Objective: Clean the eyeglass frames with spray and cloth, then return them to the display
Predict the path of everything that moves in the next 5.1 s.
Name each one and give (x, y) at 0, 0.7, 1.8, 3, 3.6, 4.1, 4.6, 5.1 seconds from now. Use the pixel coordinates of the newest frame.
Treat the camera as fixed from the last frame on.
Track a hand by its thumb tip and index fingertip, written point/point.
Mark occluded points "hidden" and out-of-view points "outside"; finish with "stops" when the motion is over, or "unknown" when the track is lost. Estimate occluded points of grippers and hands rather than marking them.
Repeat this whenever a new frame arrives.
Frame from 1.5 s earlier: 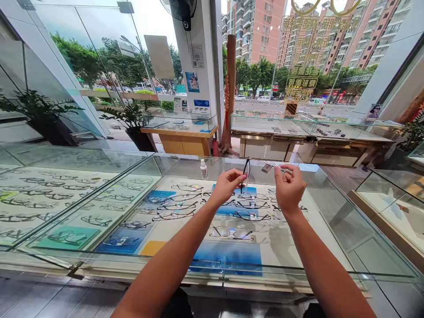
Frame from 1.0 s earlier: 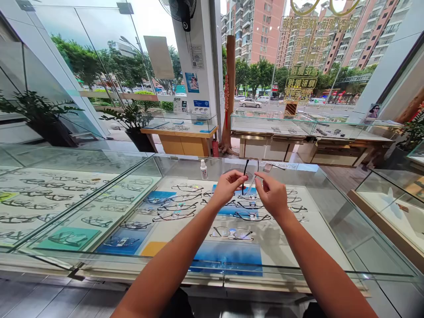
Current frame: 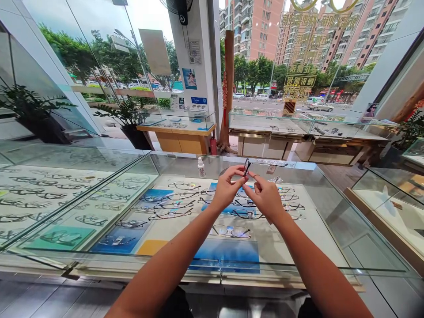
black-framed eyeglasses: (246, 171) (250, 174) (254, 175) (254, 174) (250, 177) (244, 183) (255, 174) (256, 174)
small white spray bottle: (201, 167) (201, 167) (201, 167) (206, 159) (221, 173) (234, 176) (241, 183) (212, 165)
left hand: (248, 178)/(245, 178) (251, 181)/(246, 179) (221, 163)/(222, 165) (209, 160)/(209, 157) (219, 157)/(228, 178) (238, 168)/(237, 180) (249, 179)/(242, 187) (216, 168)/(216, 167)
right hand: (245, 186)/(246, 174) (246, 186)/(245, 180) (251, 181)/(253, 192) (251, 179)/(248, 178) (249, 181)/(245, 183) (243, 186)/(245, 198) (255, 174)/(248, 176) (256, 174)/(250, 174)

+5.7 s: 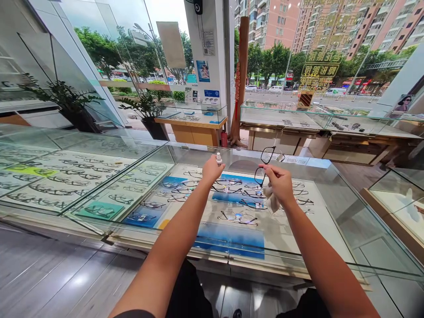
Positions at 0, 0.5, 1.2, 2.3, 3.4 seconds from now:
black-framed eyeglasses: (264, 165) (274, 160) (278, 158) (269, 165) (258, 163)
beige cleaning cloth: (272, 198) (273, 197) (266, 194) (242, 163) (249, 170)
left hand: (223, 165)/(219, 159) (261, 175)/(263, 172) (277, 185)/(277, 186) (236, 150)/(241, 153) (252, 160)/(245, 157)
right hand: (265, 166)/(258, 166) (278, 160)/(267, 161) (284, 158)/(274, 158) (273, 164)/(265, 168) (255, 173)/(250, 179)

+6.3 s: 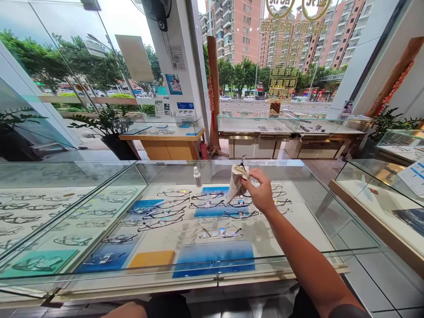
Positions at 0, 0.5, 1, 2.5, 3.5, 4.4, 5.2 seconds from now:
black-framed eyeglasses: (244, 170) (244, 169) (246, 167) (231, 175) (235, 165) (230, 157) (238, 155)
beige cleaning cloth: (236, 183) (235, 183) (238, 179) (229, 185) (226, 171) (222, 156) (229, 160)
right hand: (241, 178)/(242, 181) (241, 178)/(242, 181) (244, 176)/(245, 180) (240, 183)/(238, 185) (234, 169)/(236, 174) (226, 158)/(227, 165) (236, 156)/(239, 164)

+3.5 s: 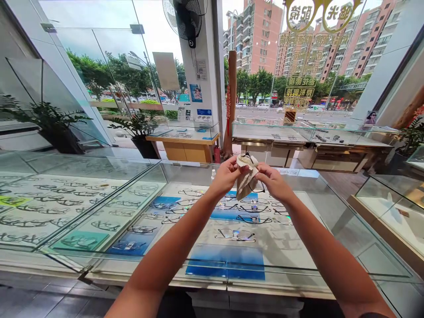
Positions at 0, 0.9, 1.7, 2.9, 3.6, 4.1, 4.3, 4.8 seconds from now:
black-framed eyeglasses: (254, 170) (252, 162) (260, 161) (266, 142) (268, 142) (273, 139) (273, 139) (265, 146)
beige cleaning cloth: (246, 175) (245, 161) (251, 165) (252, 168) (255, 162) (256, 170) (255, 177) (255, 174)
left hand: (252, 169)/(250, 162) (245, 142)/(244, 152) (249, 146)/(249, 155) (255, 148)/(255, 158) (249, 144)/(254, 158) (258, 156)/(253, 173) (259, 165)/(249, 180) (257, 159)/(253, 177)
right hand: (253, 174)/(254, 179) (248, 163)/(248, 169) (259, 161)/(260, 169) (270, 141)/(267, 144) (271, 141)/(269, 143) (277, 138)/(274, 141) (276, 140)/(274, 143) (268, 148)/(265, 154)

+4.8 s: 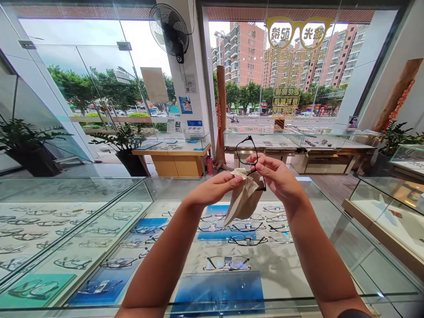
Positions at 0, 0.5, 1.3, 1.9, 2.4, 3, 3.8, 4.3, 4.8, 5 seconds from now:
black-framed eyeglasses: (252, 163) (249, 157) (255, 153) (254, 154) (257, 153) (249, 157) (248, 156) (258, 153) (257, 157) (256, 161)
beige cleaning cloth: (244, 194) (246, 191) (249, 185) (249, 186) (248, 184) (248, 187) (240, 183) (245, 181) (228, 172) (219, 171)
left hand: (245, 178)/(243, 196) (253, 170)/(252, 178) (249, 166)/(241, 163) (256, 167)/(244, 166) (252, 167)/(254, 178) (253, 170)/(253, 176) (248, 163)/(250, 165) (250, 170)/(251, 175) (224, 152)/(227, 156) (220, 151)/(221, 155)
right hand: (256, 166)/(254, 170) (253, 157)/(250, 160) (258, 153)/(254, 157) (255, 156)/(256, 159) (259, 153)/(258, 158) (251, 157)/(250, 161) (248, 159)/(245, 160) (262, 153)/(261, 155) (261, 154)/(259, 158) (258, 158)/(256, 163)

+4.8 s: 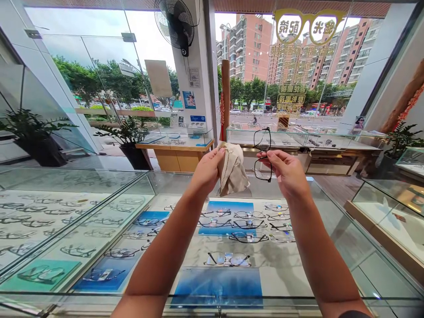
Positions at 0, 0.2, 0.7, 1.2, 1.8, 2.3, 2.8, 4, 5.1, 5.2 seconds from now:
black-framed eyeglasses: (263, 155) (261, 159) (263, 165) (263, 166) (247, 151) (248, 149) stops
beige cleaning cloth: (232, 169) (222, 167) (228, 167) (235, 173) (216, 163) (215, 161) stops
left hand: (229, 148)/(231, 153) (224, 147)/(225, 151) (249, 180)/(238, 147) (254, 177)/(243, 151) (241, 160)/(220, 141) (242, 158)/(222, 141) stops
right hand: (267, 152)/(264, 155) (264, 156)/(261, 160) (262, 162)/(263, 170) (264, 166)/(264, 172) (261, 170)/(267, 142) (260, 165)/(272, 137) (260, 163)/(269, 140) (264, 159)/(269, 141) (264, 158)/(274, 142) (264, 159)/(274, 143)

